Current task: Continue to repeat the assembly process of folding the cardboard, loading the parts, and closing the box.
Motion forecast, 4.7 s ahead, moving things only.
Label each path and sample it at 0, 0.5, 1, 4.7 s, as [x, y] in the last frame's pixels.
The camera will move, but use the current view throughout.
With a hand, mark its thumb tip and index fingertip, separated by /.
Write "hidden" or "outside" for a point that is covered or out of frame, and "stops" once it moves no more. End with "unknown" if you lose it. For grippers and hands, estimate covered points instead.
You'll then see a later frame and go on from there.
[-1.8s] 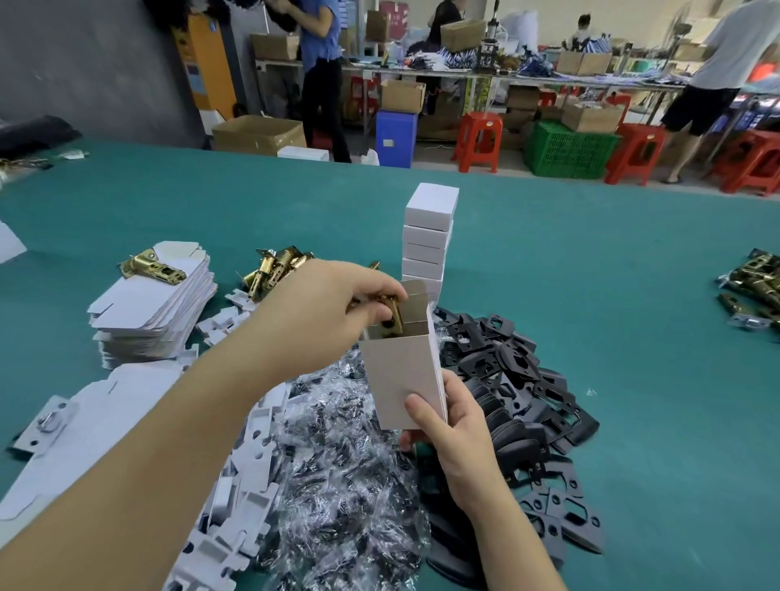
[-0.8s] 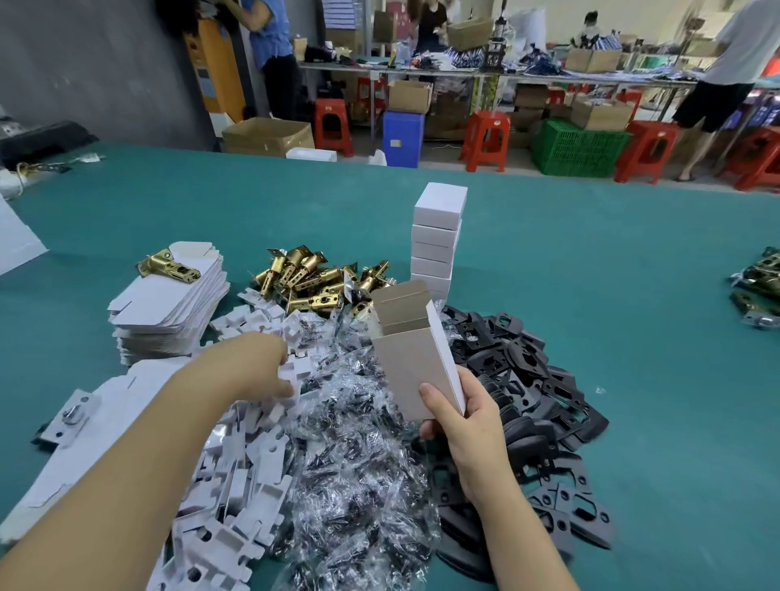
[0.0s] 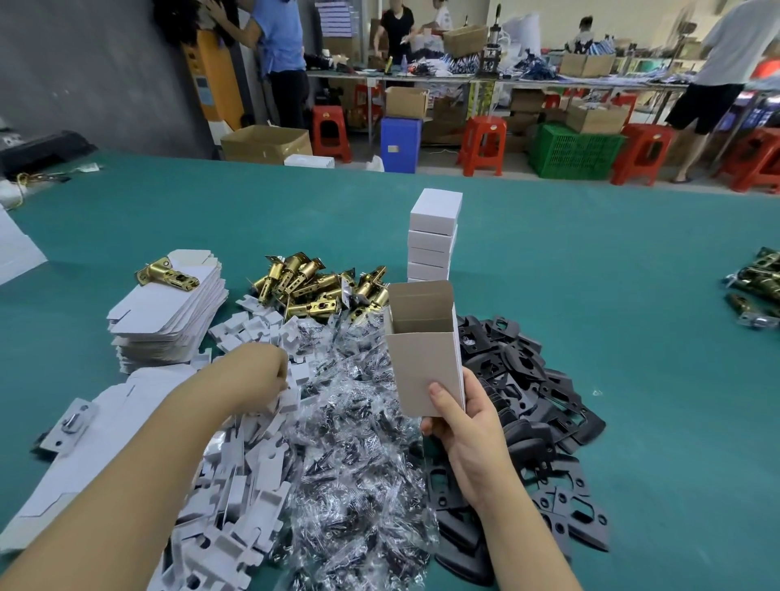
white cardboard box: [425, 359] [424, 361] [422, 361] [439, 387]
white plastic insert: hidden [272, 396] [326, 339] hidden
left hand: [279, 379]/[276, 383] [266, 405]/[279, 383] [336, 350]/[343, 327] [487, 314]/[484, 307]

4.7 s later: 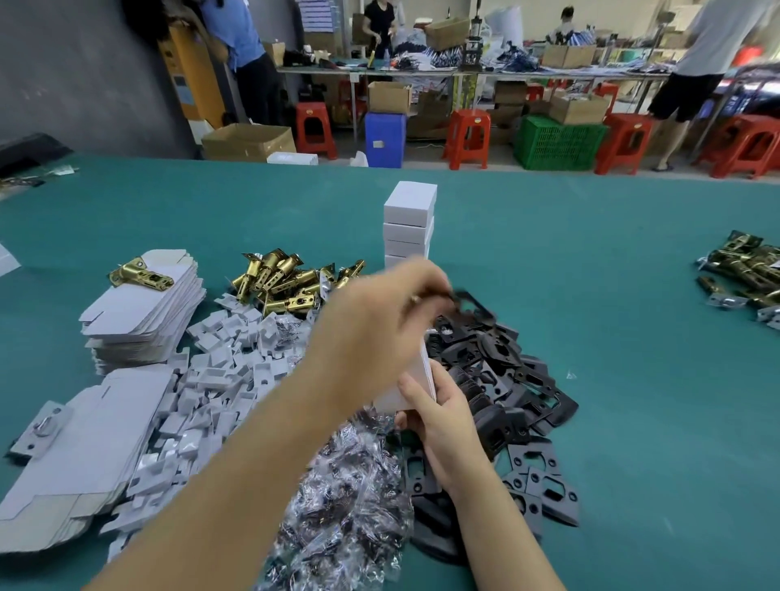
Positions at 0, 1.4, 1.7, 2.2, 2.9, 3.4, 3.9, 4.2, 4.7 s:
white cardboard box: [412, 375] [408, 347] [409, 347] [404, 350] [392, 355] [400, 355] [401, 357] [406, 355] [392, 355]
small clear bag of screws: hidden hidden hidden [296, 412] [356, 290] [397, 302] [396, 309] [395, 313] [394, 320]
left hand: [445, 300]/[444, 293] [361, 270]/[367, 293] [298, 424]/[294, 401] [298, 407]/[290, 404] [343, 275]/[353, 270] [397, 308]/[406, 288] [400, 301]/[414, 301] [400, 301]/[414, 295] [358, 340]/[363, 296]
right hand: [390, 379]/[390, 362] [405, 372]/[408, 350] [404, 370]/[407, 352] [404, 372]/[406, 350] [393, 379]/[396, 356] [396, 375]/[398, 352] [397, 375]/[398, 352] [399, 372]/[401, 350] [390, 377]/[388, 354]

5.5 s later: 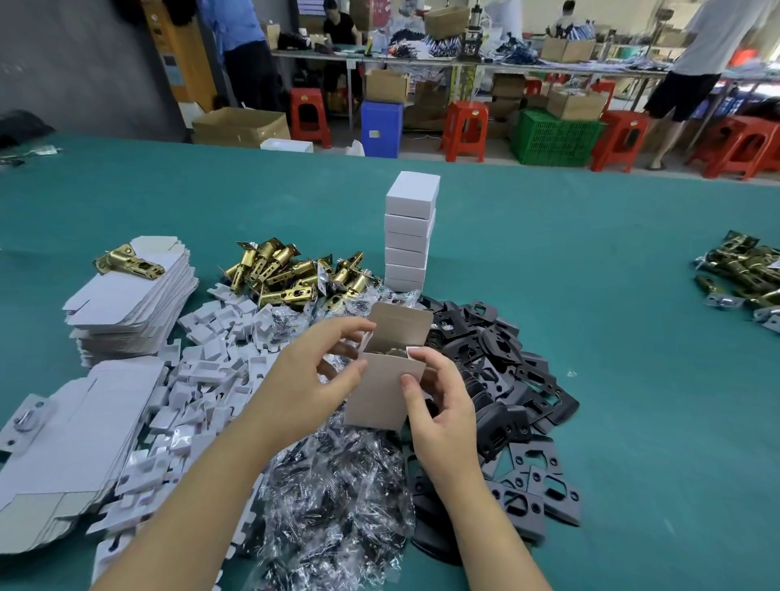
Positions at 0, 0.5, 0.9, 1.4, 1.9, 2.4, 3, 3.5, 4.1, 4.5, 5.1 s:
white cardboard box: [383, 380] [381, 383] [381, 388] [386, 389] [386, 394] [389, 396] [386, 397] stops
left hand: [362, 361]/[377, 322] [366, 341]/[366, 332] [365, 341]/[389, 336] [386, 365]/[399, 339] [386, 365]/[398, 342] [397, 366]/[412, 347] [401, 365]/[418, 345] [389, 363]/[409, 346] [383, 366]/[404, 347] [382, 365]/[403, 350] [375, 373]/[404, 355]
right hand: [406, 375]/[409, 350] [403, 377]/[403, 350] [408, 372]/[408, 344] [420, 376]/[421, 344] [423, 367]/[418, 336] [427, 369]/[414, 344] [432, 367]/[420, 347] [432, 368]/[418, 347] [430, 369]/[418, 351] [426, 370]/[416, 352] [421, 373]/[410, 362]

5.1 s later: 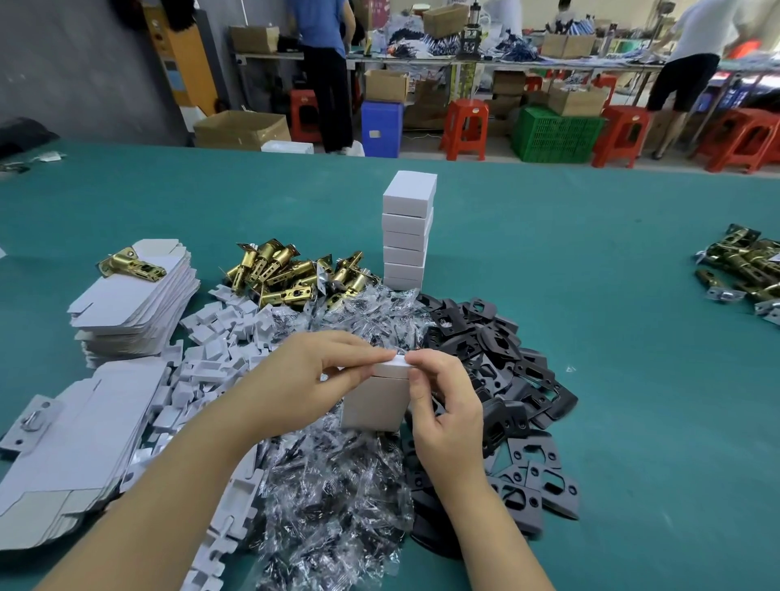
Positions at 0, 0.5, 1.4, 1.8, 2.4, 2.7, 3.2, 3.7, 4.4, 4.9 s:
white cardboard box: [378, 395] [380, 389] [385, 382] [378, 377] [386, 203] [419, 143] [421, 172] [410, 175] stops
left hand: [371, 369]/[400, 351] [375, 385]/[401, 353] [388, 367]/[398, 343] [401, 392]/[375, 367] [386, 217]/[368, 213] [433, 167]/[394, 144] [438, 191]/[401, 180] [408, 229]/[398, 251] [134, 393]/[133, 396] [134, 388]/[136, 402]
right hand: [418, 369]/[406, 358] [404, 380]/[404, 364] [378, 399]/[388, 351] [404, 395]/[392, 361] [405, 374]/[418, 346] [405, 373]/[415, 346] [403, 376]/[403, 357] [402, 377]/[401, 363] [404, 392]/[399, 381] [404, 392]/[399, 382]

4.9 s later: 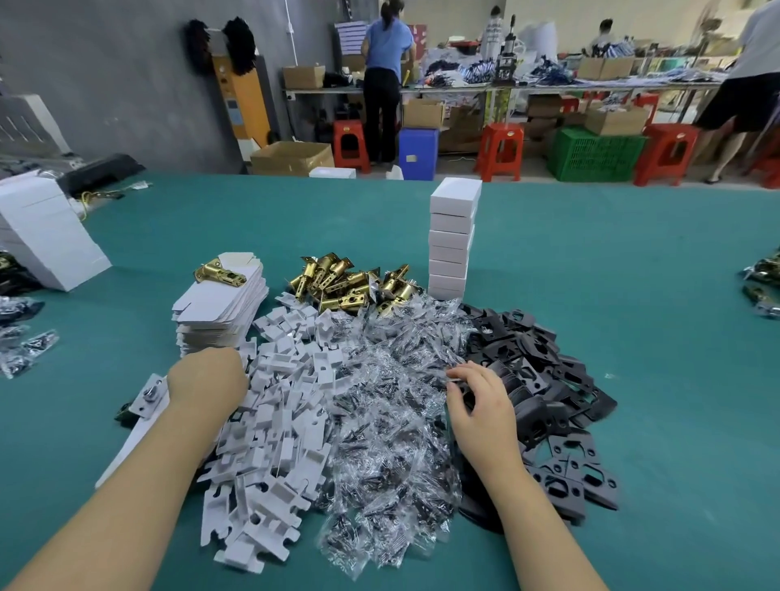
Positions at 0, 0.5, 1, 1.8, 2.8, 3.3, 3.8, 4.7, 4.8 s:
white cardboard box: [141, 436] [144, 430] [404, 323] [464, 394] [463, 432] [448, 420] [444, 421] [445, 433] [447, 436]
left hand: [224, 372]/[227, 383] [227, 362]/[239, 363] [390, 286]/[400, 287] [477, 354]/[431, 293] [462, 378]/[436, 354] [430, 363]/[431, 333] [424, 360]/[412, 330] [419, 355]/[416, 331] [419, 357]/[422, 342]
right hand: [450, 386]/[446, 378] [449, 384]/[443, 376] [457, 360]/[441, 357] [499, 347]/[442, 357] [450, 372]/[418, 365] [451, 367]/[438, 357] [451, 370]/[459, 331] [453, 369]/[453, 351] [452, 369]/[453, 351]

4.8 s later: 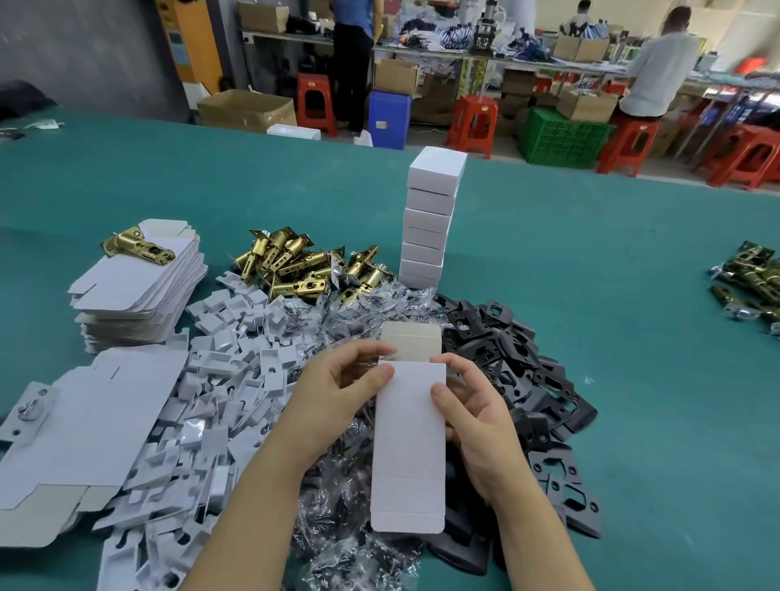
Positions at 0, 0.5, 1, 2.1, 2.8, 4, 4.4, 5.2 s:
white cardboard box: [409, 429] [423, 444] [420, 443] [415, 445] [414, 441] [398, 438] [400, 439] [419, 421]
left hand: [389, 366]/[394, 348] [392, 373]/[399, 372] [392, 375]/[399, 364] [390, 376]/[400, 354] [383, 360]/[395, 349] [362, 350]/[378, 336] [362, 349]/[388, 339] [373, 350]/[392, 335]
right hand: [430, 384]/[430, 360] [437, 380]/[430, 361] [433, 387]/[428, 362] [430, 385]/[430, 363] [426, 386]/[435, 359] [412, 411]/[396, 374] [410, 414]/[395, 377] [429, 394]/[416, 360]

